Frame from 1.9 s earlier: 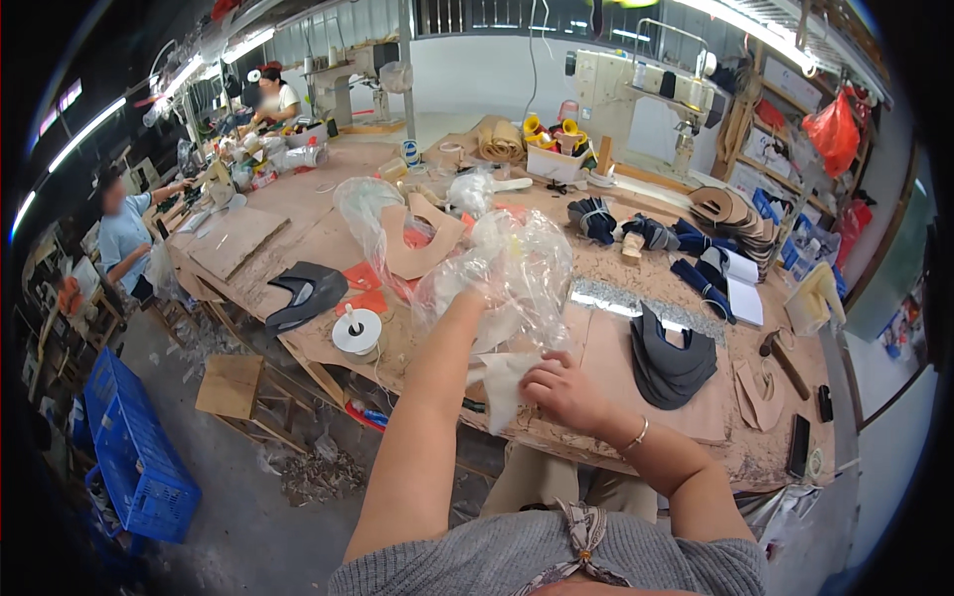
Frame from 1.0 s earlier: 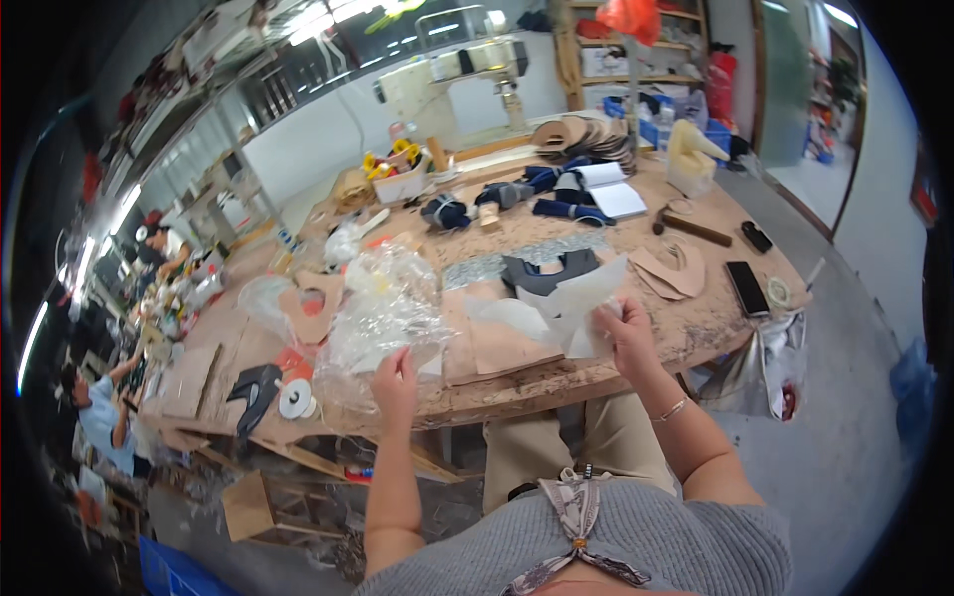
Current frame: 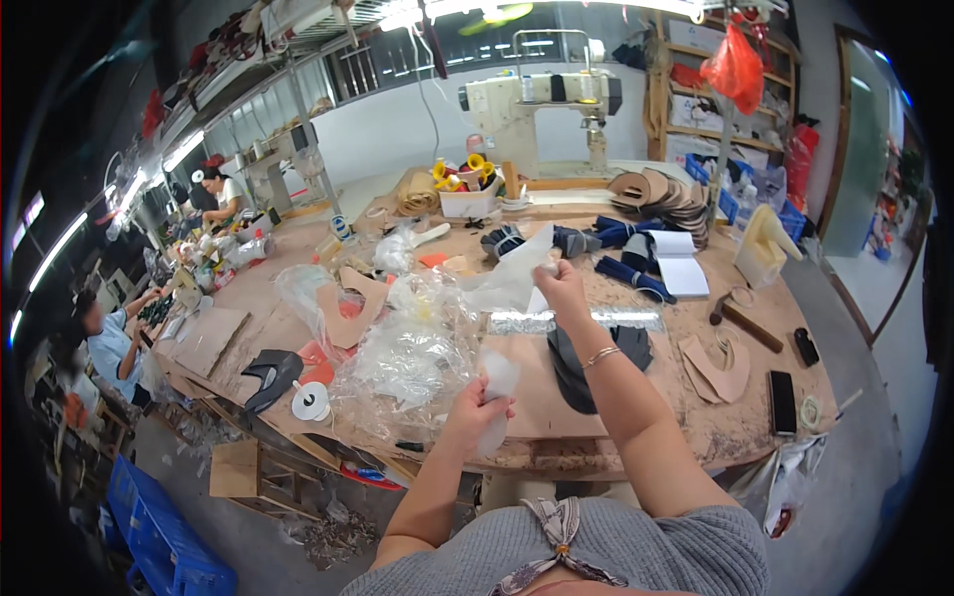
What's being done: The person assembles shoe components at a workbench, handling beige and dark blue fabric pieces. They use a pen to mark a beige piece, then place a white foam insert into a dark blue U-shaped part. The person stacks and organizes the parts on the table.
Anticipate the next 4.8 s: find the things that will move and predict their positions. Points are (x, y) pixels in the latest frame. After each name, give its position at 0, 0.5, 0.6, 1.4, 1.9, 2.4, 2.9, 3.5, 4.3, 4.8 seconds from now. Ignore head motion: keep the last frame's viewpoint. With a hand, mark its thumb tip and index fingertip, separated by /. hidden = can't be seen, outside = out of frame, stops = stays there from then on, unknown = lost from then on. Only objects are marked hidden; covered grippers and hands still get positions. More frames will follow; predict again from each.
stack of dark grey U-shaped uppers: (590, 372) (590, 372) (590, 372) (590, 372) (590, 372) (611, 363) (595, 320) (602, 315) stops
white half-moon insert: (495, 396) (512, 394) (527, 395) (467, 343) (533, 405) (528, 409) (596, 407) (559, 395) (588, 401) (591, 397)
bunch of translucent white sheets: (510, 279) (485, 327) stops
left hand: (506, 397)/(504, 381) (507, 385)/(513, 373) (519, 384)/(527, 376) (454, 330)/(460, 329) (533, 404)/(522, 402) (527, 426)/(538, 426) (583, 429)/(589, 423) (534, 418)/(548, 399) (576, 396)/(571, 370) (580, 410)/(579, 375)
right hand: (531, 272)/(535, 270) (523, 363)/(519, 347) (539, 371)/(537, 358) (590, 406)/(590, 403) (519, 371)/(514, 354) (531, 370)/(538, 341) (591, 318)/(592, 306) (601, 418)/(602, 402) (600, 401)/(609, 383) (602, 400)/(609, 385)

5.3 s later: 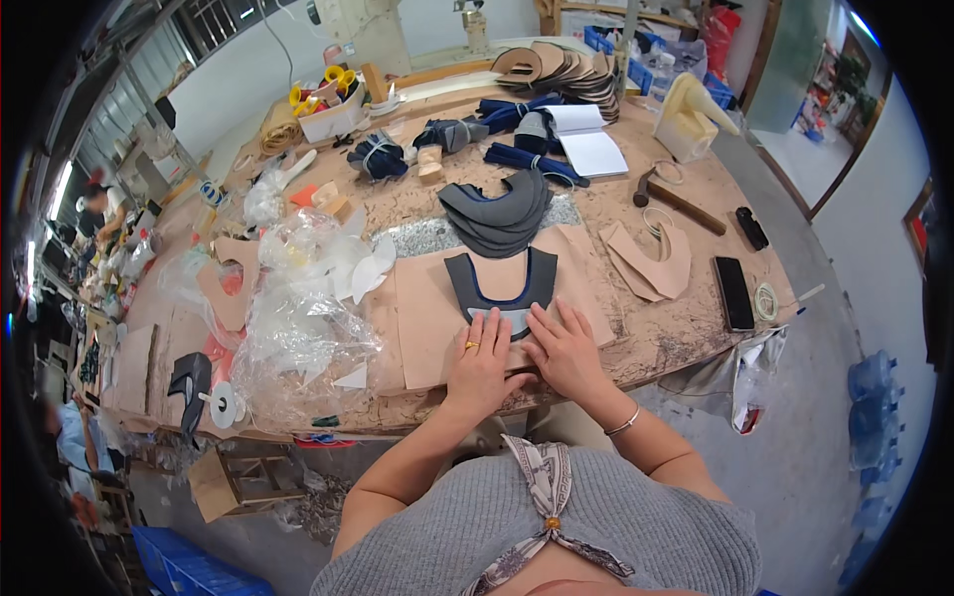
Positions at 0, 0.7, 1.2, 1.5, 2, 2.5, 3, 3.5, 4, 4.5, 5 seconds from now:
beige U-shaped lining piece: (656, 268) (651, 262) (638, 254) (515, 349) (506, 329) (507, 330) (503, 328) (504, 324) stops
white half-moon insert: (502, 320) (509, 341) (509, 341) hidden hidden hidden hidden hidden hidden hidden hidden
left hand: (526, 379)/(505, 323) (537, 400)/(515, 351) (553, 396)/(541, 348) (495, 335)/(513, 318) (491, 332)/(477, 312) (489, 336)/(468, 315) (464, 295)/(449, 266) (464, 293)/(445, 257) (531, 344)/(518, 300) (559, 376)/(543, 315) (567, 385)/(544, 320)
right hand: (528, 347)/(531, 320) (642, 271)/(645, 266) (628, 298)/(630, 293) (573, 351)/(576, 356) (543, 321)/(550, 312) (542, 330)/(554, 308) (539, 333)/(551, 301) (538, 334)/(550, 301) (545, 307)/(550, 293) (551, 278)/(555, 282) (539, 326)/(533, 302)

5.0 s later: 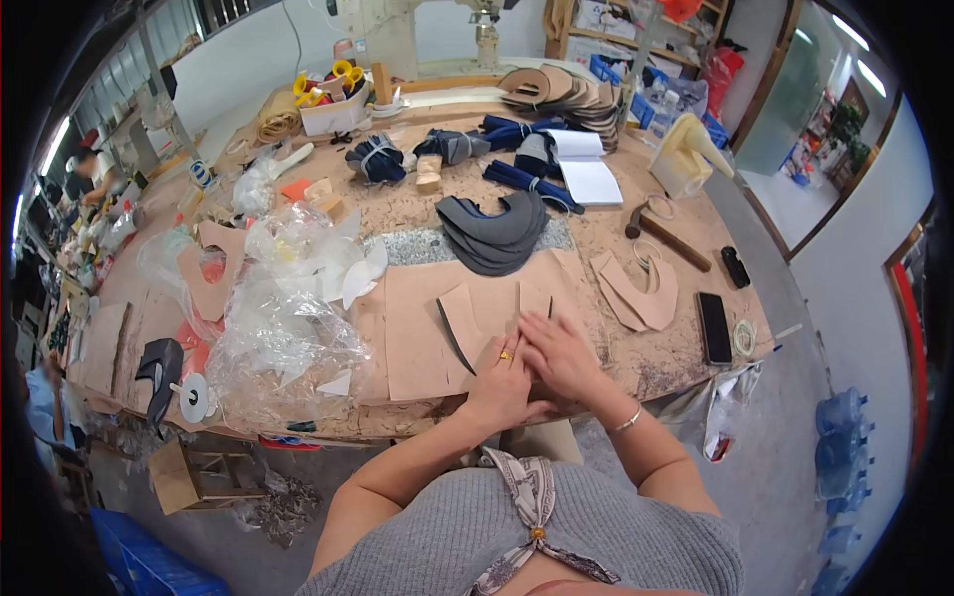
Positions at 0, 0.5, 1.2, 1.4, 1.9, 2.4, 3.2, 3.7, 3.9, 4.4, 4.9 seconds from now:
stack of dark grey U-shaped uppers: (493, 237) (493, 237) (493, 237) (493, 237) (493, 237) (484, 229) (488, 226) (487, 227) (486, 230) (479, 224) (493, 228)
beige U-shaped lining piece: (495, 337) (490, 342) (490, 342) (490, 342) (543, 291) (608, 221) stops
white half-moon insert: hidden hidden hidden hidden hidden hidden (353, 245) (368, 285) (373, 282) (386, 301) (381, 295)
left hand: (551, 408)/(534, 341) (541, 422)/(524, 364) (545, 420)/(526, 366) (536, 418)/(523, 368) (467, 375)/(464, 352) (476, 362)/(474, 351) (334, 279)/(339, 273) (355, 302)/(359, 284) (360, 304)/(364, 285) (374, 323)/(376, 304) (378, 330)/(377, 313)
right hand: (529, 347)/(524, 323) (514, 340)/(533, 285) (456, 303)/(474, 259) (452, 289)/(466, 253) (563, 311)/(548, 294) (498, 234)/(496, 215) (492, 225)/(500, 216) (503, 201)/(513, 205) (497, 206)/(510, 203) (476, 224)/(487, 215) (495, 288)/(503, 279)

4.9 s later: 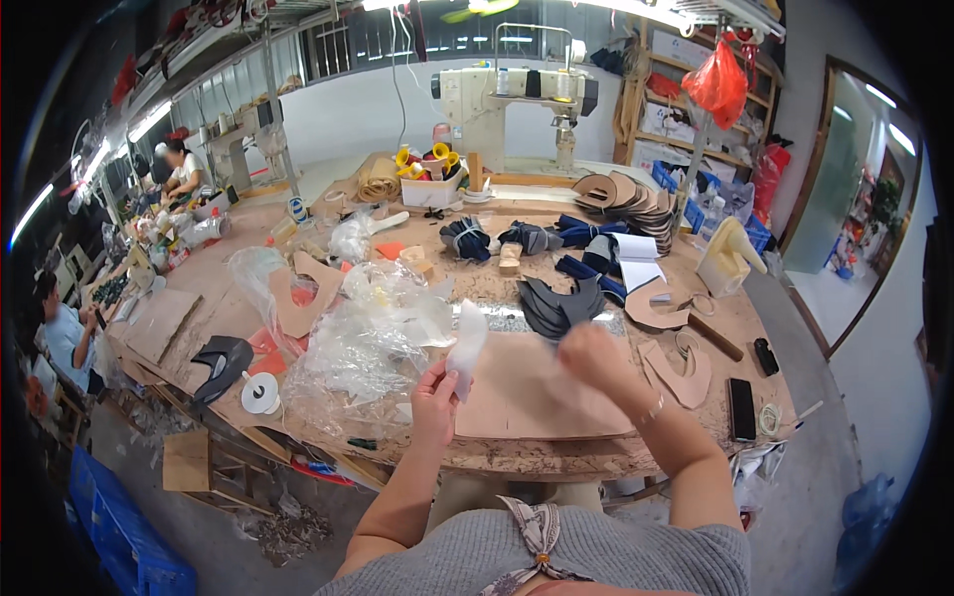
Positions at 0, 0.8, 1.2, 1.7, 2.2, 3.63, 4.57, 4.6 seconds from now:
dark grey U-shaped upper with blue trim: (574, 370) (535, 387) stops
white half-moon insert: (467, 346) (567, 383) (564, 385) (567, 388) (564, 396) (557, 398) stops
left hand: (459, 374)/(460, 360) (533, 413)/(539, 402) (529, 412)/(533, 399) (549, 406)/(545, 389) (541, 401)/(541, 384) (528, 400)/(529, 399) (537, 414)/(545, 414) (538, 415)/(545, 416)
right hand: (559, 358)/(566, 352) (566, 370)/(553, 380) (563, 373)/(550, 380) (564, 387)/(551, 377) (557, 404)/(547, 394) (581, 395)/(574, 390) (555, 412)/(556, 406) (556, 413)/(557, 409)

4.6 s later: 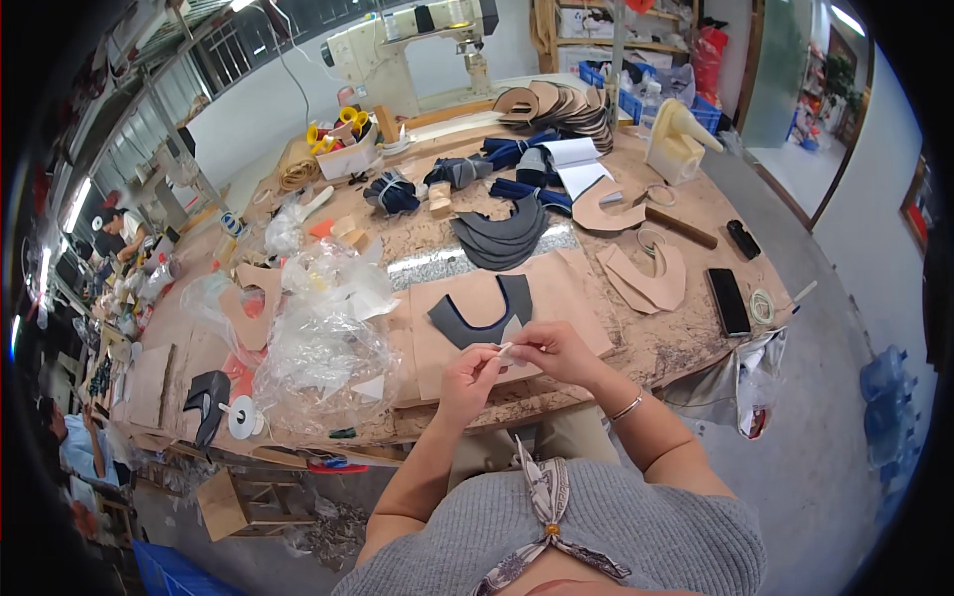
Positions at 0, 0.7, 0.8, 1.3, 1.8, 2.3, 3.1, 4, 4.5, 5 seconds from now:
white half-moon insert: (507, 337) (496, 350) (507, 349) (482, 357) (512, 338) (452, 354) (451, 338) (482, 328) (486, 332) (485, 336)
translucent backing paper: (513, 329) (689, 388) (662, 355) (586, 328) (580, 329) (624, 363) hidden hidden hidden hidden
left hand: (497, 360)/(506, 358) (487, 368)/(497, 368) (486, 367)/(497, 365) (461, 382)/(472, 378) (493, 381)/(499, 370) (462, 393)/(467, 383) (478, 381)/(482, 368) (479, 345)/(470, 329) (489, 348)/(476, 328) (489, 355)/(477, 334)
right hand: (514, 354)/(514, 349) (700, 374)/(695, 377) (674, 352)/(671, 353) (611, 312)/(621, 278) (593, 331)/(590, 325) (635, 370)/(640, 362) (673, 436)/(674, 433) (516, 327)/(520, 323) (516, 336)/(528, 334) (516, 344)/(529, 341)

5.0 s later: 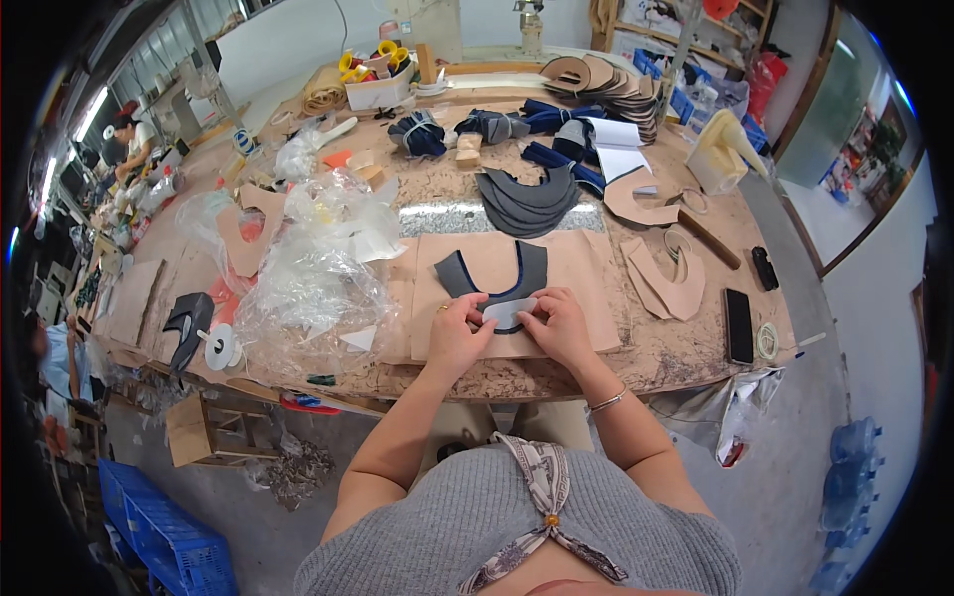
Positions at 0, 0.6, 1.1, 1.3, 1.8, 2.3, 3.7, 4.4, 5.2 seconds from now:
beige U-shaped lining piece: (672, 289) (672, 289) (672, 289) (671, 281) (666, 283) (696, 268) (549, 342) (505, 322) (502, 322)
white half-moon insert: (508, 313) (519, 309) (550, 329) (550, 329) (550, 329) (550, 329) hidden hidden hidden
left hand: (491, 324)/(483, 298) (507, 340)/(495, 303) (505, 373)/(494, 319) (506, 384)/(491, 328) (514, 390)/(497, 332) (517, 386)/(497, 330) (529, 334)/(542, 323) (480, 315)/(463, 282) (471, 292)/(454, 257)
right hand: (522, 317)/(536, 318) (516, 312)/(526, 301) (565, 309)/(571, 289) (647, 289)/(658, 279) (651, 293)/(658, 286) (704, 267)/(703, 268) (568, 352)/(561, 352) (528, 324)/(542, 311) (525, 330)/(544, 321)

